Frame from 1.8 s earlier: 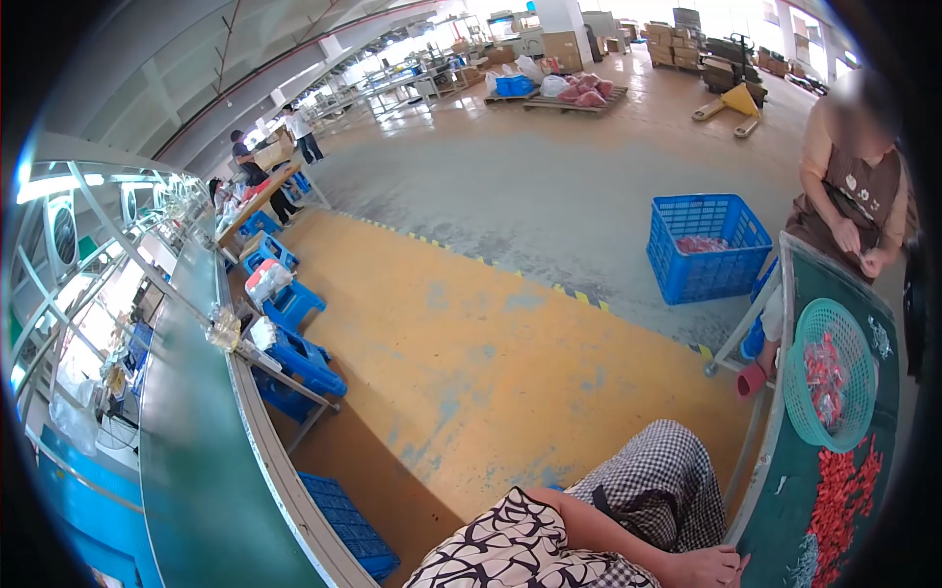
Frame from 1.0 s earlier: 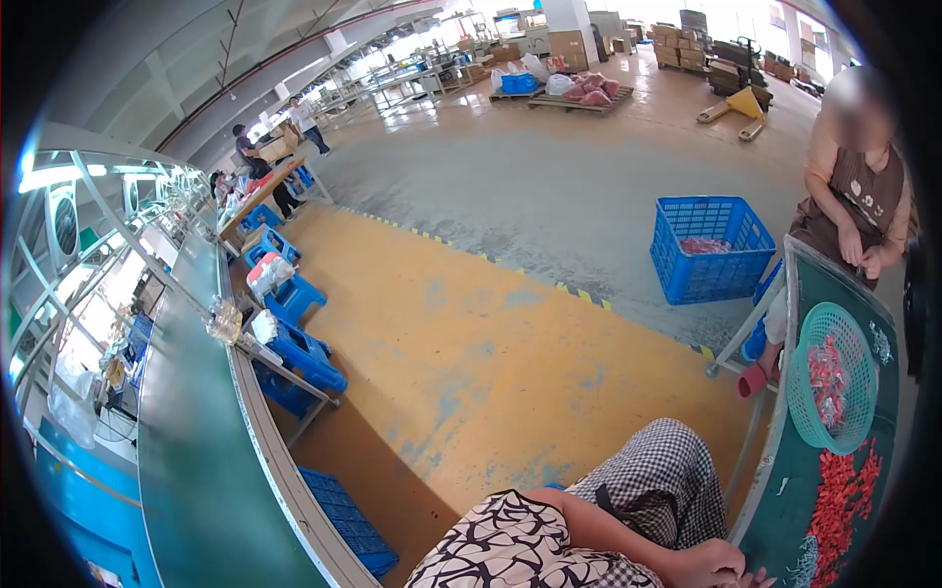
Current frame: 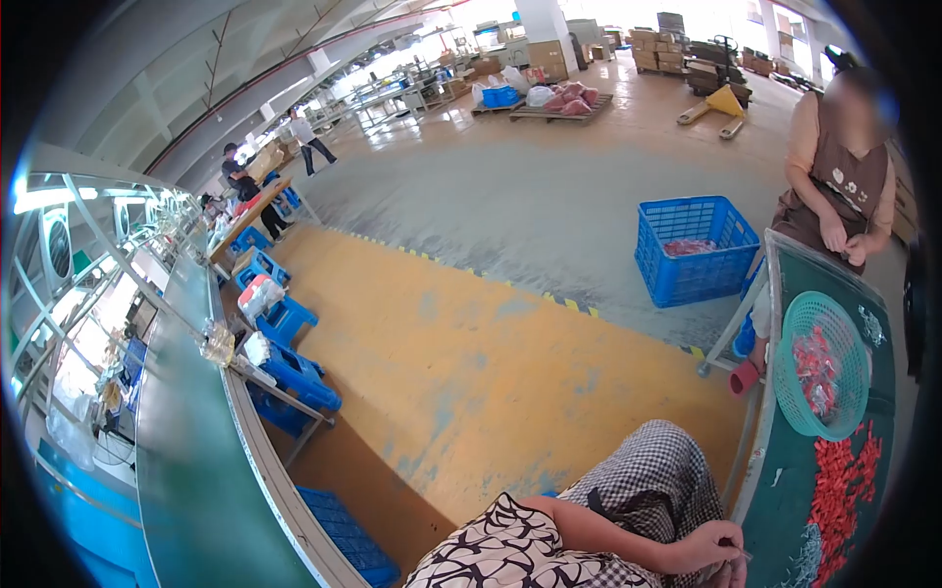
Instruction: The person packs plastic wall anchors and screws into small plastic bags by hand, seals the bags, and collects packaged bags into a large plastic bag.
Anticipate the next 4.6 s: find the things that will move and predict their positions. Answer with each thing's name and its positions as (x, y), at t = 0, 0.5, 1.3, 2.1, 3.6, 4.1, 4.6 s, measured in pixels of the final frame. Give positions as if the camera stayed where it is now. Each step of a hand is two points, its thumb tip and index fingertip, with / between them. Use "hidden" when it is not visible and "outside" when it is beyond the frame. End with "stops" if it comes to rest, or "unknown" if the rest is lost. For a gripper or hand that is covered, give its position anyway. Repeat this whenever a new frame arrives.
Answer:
small clear zip bag: hidden (744, 537) outside outside outside outside outside
left hand: (736, 554)/(733, 553) (738, 522)/(744, 519) outside outside outside outside outside
right hand: (727, 566)/(736, 551) (749, 579)/(741, 574) outside outside outside outside outside

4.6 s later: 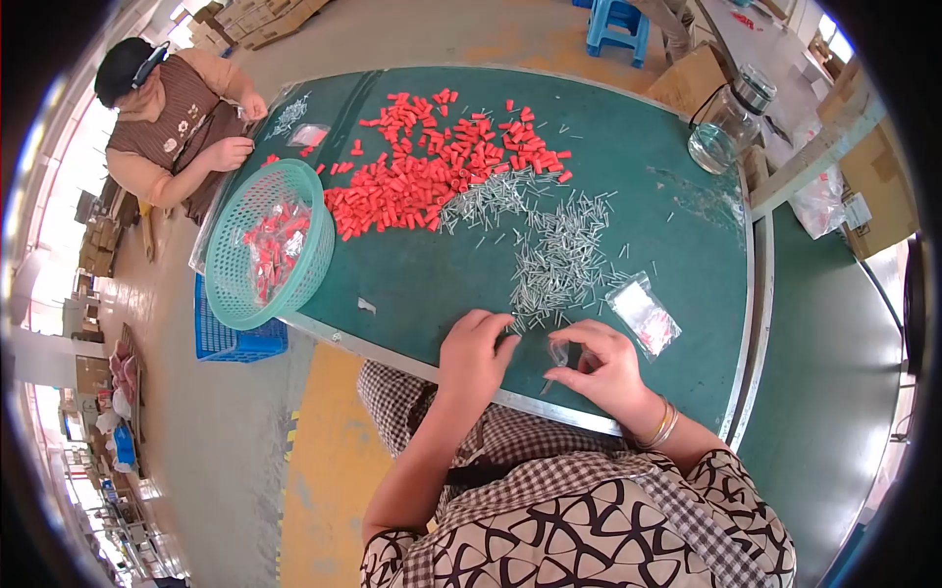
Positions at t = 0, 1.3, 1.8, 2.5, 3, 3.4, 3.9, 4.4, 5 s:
left hand: (510, 339)/(507, 321) (503, 313)/(502, 309) (557, 350)/(558, 346) (531, 337)/(533, 323) (485, 305)/(483, 300) (553, 357)/(560, 345) (467, 263)/(471, 254) (461, 187)/(464, 176) (562, 343)/(569, 326)
right hand: (549, 378)/(554, 338) (562, 370)/(566, 336) (556, 371)/(561, 339) (561, 374)/(567, 336) (556, 381)/(560, 341) (554, 375)/(558, 336) (556, 381)/(559, 344) (556, 378)/(560, 341) (559, 361)/(567, 322)

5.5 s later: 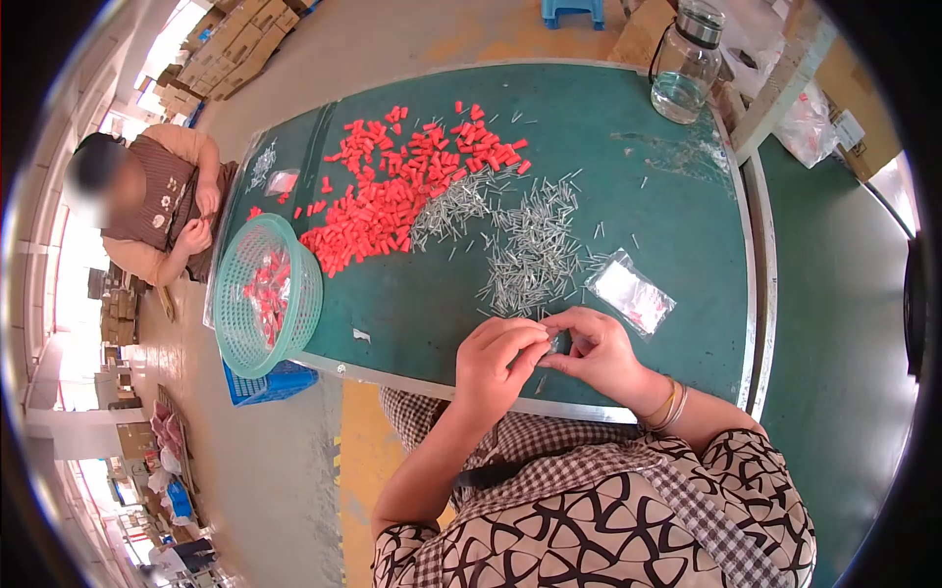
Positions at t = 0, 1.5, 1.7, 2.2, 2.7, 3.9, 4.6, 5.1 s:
small clear zip bag: (556, 341) (479, 312) (487, 363) (540, 359) (541, 363) (407, 322) hidden hidden
left hand: (542, 342)/(543, 333) (466, 343)/(469, 335) (479, 351)/(481, 344) (532, 365)/(531, 350) (528, 360)/(528, 351) (380, 338)/(379, 337) (456, 317)/(461, 308) (458, 312)/(462, 306)
right hand: (544, 363)/(544, 325) (548, 360)/(548, 323) (543, 367)/(543, 325) (547, 362)/(542, 350) (547, 357)/(545, 353) (553, 339)/(548, 337) (792, 144)/(812, 129) (806, 190)/(807, 196)

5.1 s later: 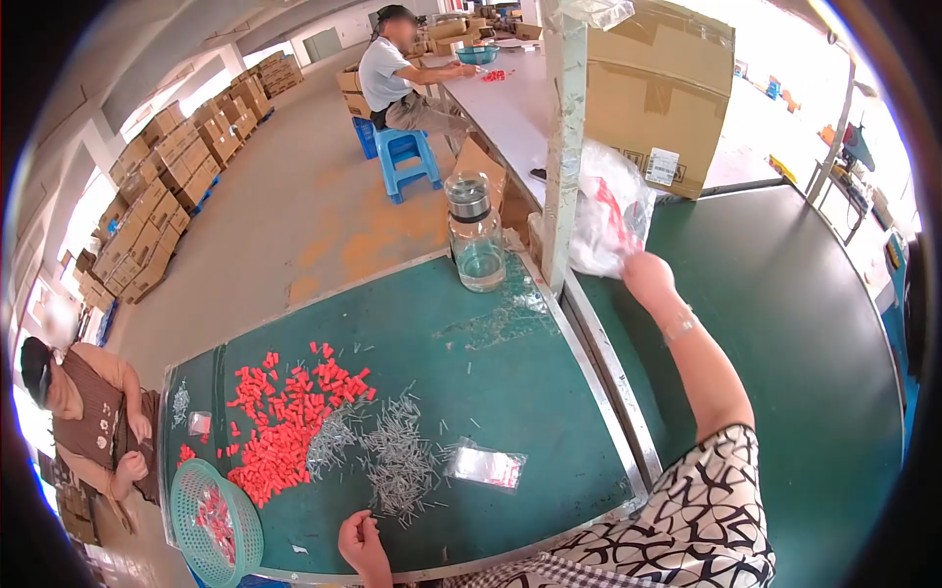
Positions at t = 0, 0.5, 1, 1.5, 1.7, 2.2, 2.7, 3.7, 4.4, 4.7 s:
large translucent plastic bag with red print: (606, 213) (662, 361) (639, 358) (644, 373) (655, 393) (625, 419) (652, 406) (607, 403) (572, 394) (600, 392)
left hand: (363, 518)/(364, 513) (421, 497)/(422, 492) (606, 371)/(603, 329) (665, 339)/(662, 328) (693, 388)/(687, 370) (680, 416)/(678, 402) (648, 443)/(649, 427) (590, 432)/(598, 426) (604, 405)/(607, 393) (587, 427)/(591, 417)
right hand: (627, 271)/(632, 274) (730, 451)/(726, 443) (680, 375)/(686, 352) (699, 390)/(691, 367) (728, 391)/(730, 364) (702, 474)/(689, 441) (703, 394)/(700, 374) (662, 433)/(670, 428) (585, 422)/(576, 400) (621, 391)/(619, 382)

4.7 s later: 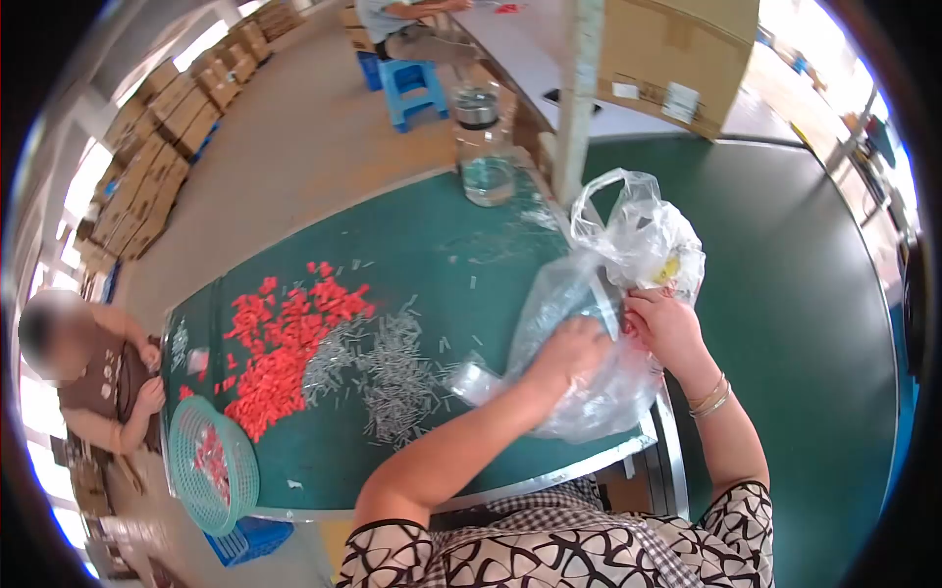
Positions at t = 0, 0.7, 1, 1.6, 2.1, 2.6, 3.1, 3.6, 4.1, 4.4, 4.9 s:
large translucent plastic bag with red print: (611, 316) (621, 395) (622, 388) (659, 386) (642, 385) (632, 388) (607, 382) (581, 399) (595, 406) (618, 385) (598, 399)
empty clear plastic wrapper: hidden (487, 331) (475, 338) (475, 338) (475, 338) (475, 338) (475, 338) (475, 338) (475, 338) (452, 317) (449, 311)
left hand: (595, 352)/(601, 342) (461, 325)/(481, 293) (516, 401)/(519, 341) (595, 546)/(626, 455) (635, 391)/(642, 357) (631, 383)/(634, 368) (594, 372)/(564, 319) (576, 359)/(572, 326) (579, 368)/(576, 343) (477, 340)/(453, 311) (440, 319)/(437, 311)
right hand: (634, 315)/(632, 305) (636, 400)/(651, 404) (630, 396)/(646, 399) (619, 387)/(630, 392) (629, 410)/(622, 393) (647, 407)/(680, 352) (657, 375)/(653, 337) (573, 438)/(572, 411) (587, 431)/(582, 398) (617, 420)/(610, 391) (588, 431)/(592, 393)

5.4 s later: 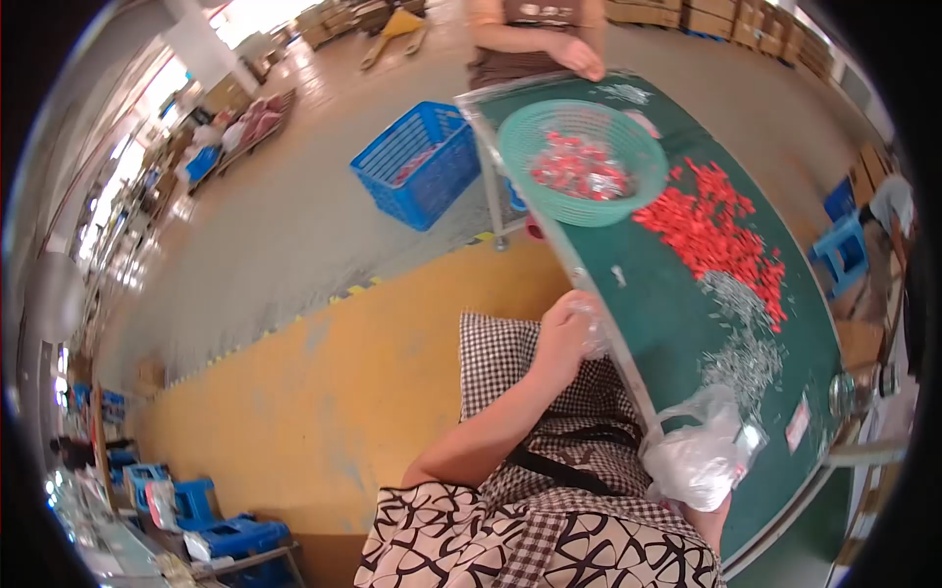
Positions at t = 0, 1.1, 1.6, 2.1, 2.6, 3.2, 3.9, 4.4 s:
large translucent plastic bag with red print: (696, 459) (464, 294) (506, 300) (522, 347) (571, 354) (529, 417) hidden hidden
empty clear plastic wrapper: (592, 329) hidden hidden (499, 318) (527, 367) (549, 366) (588, 350) (738, 405)
left hand: (592, 314)/(594, 312) (463, 276)/(467, 267) (507, 295)/(508, 284) (498, 307)/(503, 317) (523, 369)/(522, 367) (546, 370)/(543, 363) (611, 360)/(607, 371) (753, 412)/(753, 417)
right hand: (672, 467)/(697, 434) (481, 298)/(476, 305) (510, 298)/(512, 315) (522, 342)/(535, 344) (570, 356)/(588, 338) (541, 400)/(546, 399) (623, 431)/(619, 421) (737, 433)/(725, 435)

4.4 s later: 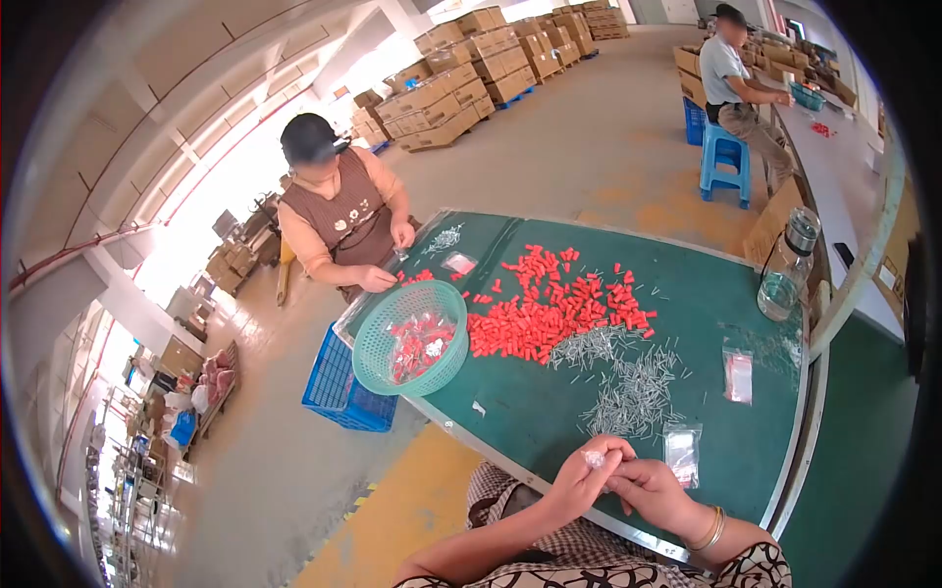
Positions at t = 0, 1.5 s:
left hand: (614, 454)/(626, 453) (568, 279)/(583, 300)
right hand: (607, 481)/(599, 488) (774, 354)/(764, 360)

